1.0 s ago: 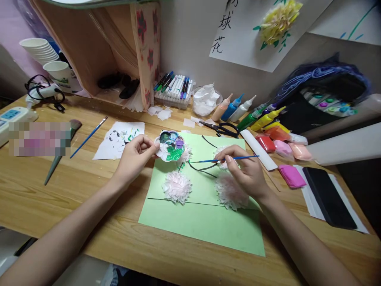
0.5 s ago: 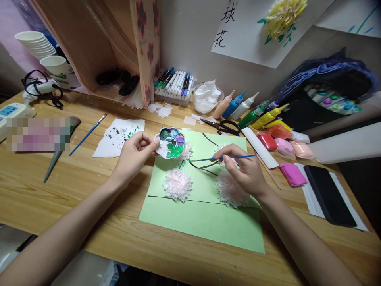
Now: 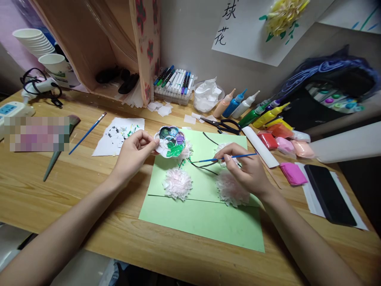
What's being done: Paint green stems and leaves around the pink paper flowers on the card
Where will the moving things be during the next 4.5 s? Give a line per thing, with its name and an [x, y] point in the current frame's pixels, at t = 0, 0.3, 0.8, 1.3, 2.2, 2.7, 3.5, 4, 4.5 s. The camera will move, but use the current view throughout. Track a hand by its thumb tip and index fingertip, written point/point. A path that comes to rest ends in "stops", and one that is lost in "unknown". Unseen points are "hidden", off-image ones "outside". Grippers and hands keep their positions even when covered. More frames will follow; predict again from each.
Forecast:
small flower-shaped paint palette: [170, 142] [170, 142] [170, 142] [169, 141] [169, 141] [149, 124] [173, 146] [173, 147] [166, 139]
thin blue paintbrush: [221, 159] [221, 159] [222, 158] [226, 158] [226, 159] [231, 160] [245, 162] [228, 164] [235, 159]
left hand: [161, 140]/[154, 143] [161, 140]/[154, 143] [161, 140]/[154, 143] [161, 140]/[154, 143] [160, 140]/[153, 143] [141, 125]/[135, 129] [167, 143]/[157, 148] [165, 145]/[157, 149] [158, 137]/[151, 142]

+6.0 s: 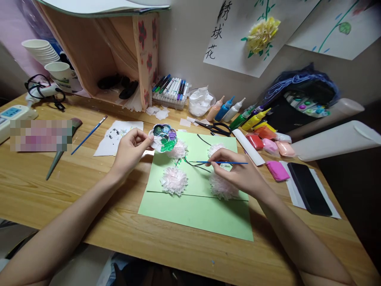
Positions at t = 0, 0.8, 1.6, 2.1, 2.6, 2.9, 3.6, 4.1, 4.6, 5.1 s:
small flower-shaped paint palette: [163, 138] [163, 138] [163, 138] [163, 138] [164, 138] [164, 138] [174, 152] [174, 150] [170, 146] [171, 146]
thin blue paintbrush: [218, 163] [217, 164] [217, 164] [218, 164] [220, 162] [222, 161] [228, 165] [236, 162] [222, 158] [220, 160]
left hand: [155, 137]/[149, 141] [155, 136]/[149, 140] [155, 137]/[149, 140] [155, 137]/[150, 140] [156, 137]/[149, 140] [156, 137]/[150, 141] [167, 148]/[159, 151] [166, 147]/[159, 151] [163, 144]/[155, 147] [163, 144]/[155, 147]
right hand: [213, 164]/[211, 164] [212, 166]/[210, 166] [212, 166]/[210, 166] [212, 164]/[210, 165] [212, 163]/[211, 164] [215, 160]/[213, 162] [217, 167]/[207, 167] [228, 161]/[217, 161] [216, 159]/[211, 162] [215, 160]/[210, 163]

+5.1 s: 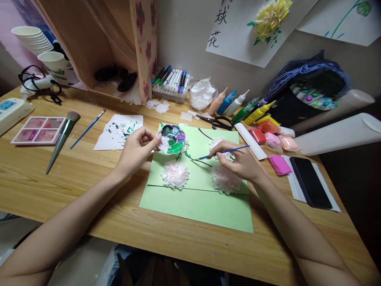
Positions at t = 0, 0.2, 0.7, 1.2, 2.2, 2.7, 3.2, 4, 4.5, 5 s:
thin blue paintbrush: [222, 153] [223, 152] [222, 152] [223, 152] [222, 152] [223, 152] [233, 153] [255, 150] [240, 155] [238, 116]
right hand: [217, 153]/[211, 157] [218, 153]/[213, 157] [216, 153]/[211, 157] [218, 153]/[213, 156] [218, 153]/[212, 156] [219, 152]/[213, 155] [233, 152]/[221, 152] [249, 147]/[241, 151] [235, 154]/[228, 157] [228, 117]/[225, 119]

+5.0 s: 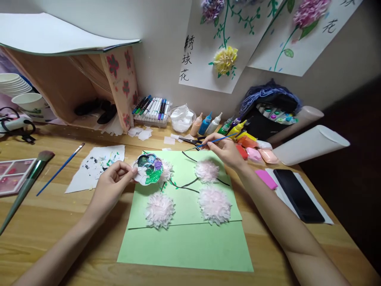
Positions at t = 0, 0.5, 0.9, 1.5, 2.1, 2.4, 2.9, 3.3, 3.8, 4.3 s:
small flower-shaped paint palette: [148, 169] [151, 173] [152, 174] stops
thin blue paintbrush: [215, 141] [214, 143] [210, 146] [208, 148] stops
left hand: [140, 168]/[134, 173] [143, 171]/[136, 177] [142, 172]/[136, 177] [145, 174]/[138, 180] stops
right hand: [206, 142]/[204, 144] [206, 144]/[202, 146] [205, 146]/[200, 149] stops

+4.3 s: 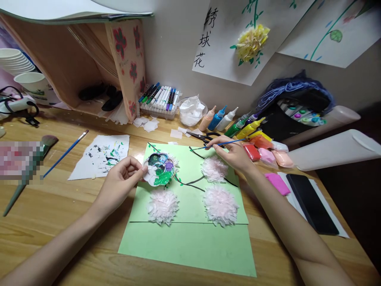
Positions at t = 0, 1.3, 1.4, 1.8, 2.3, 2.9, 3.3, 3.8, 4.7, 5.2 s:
thin blue paintbrush: [218, 145] [207, 174] [210, 174] [233, 141] [218, 146] [216, 146] [217, 146] [219, 146] [211, 183] [251, 145]
right hand: [214, 145]/[208, 148] [197, 179]/[188, 180] [200, 177]/[190, 178] [219, 142]/[215, 145] [212, 148]/[207, 150] [212, 148]/[208, 149] [212, 148]/[208, 150] [212, 147]/[208, 149] [198, 185]/[189, 189] [230, 141]/[224, 144]

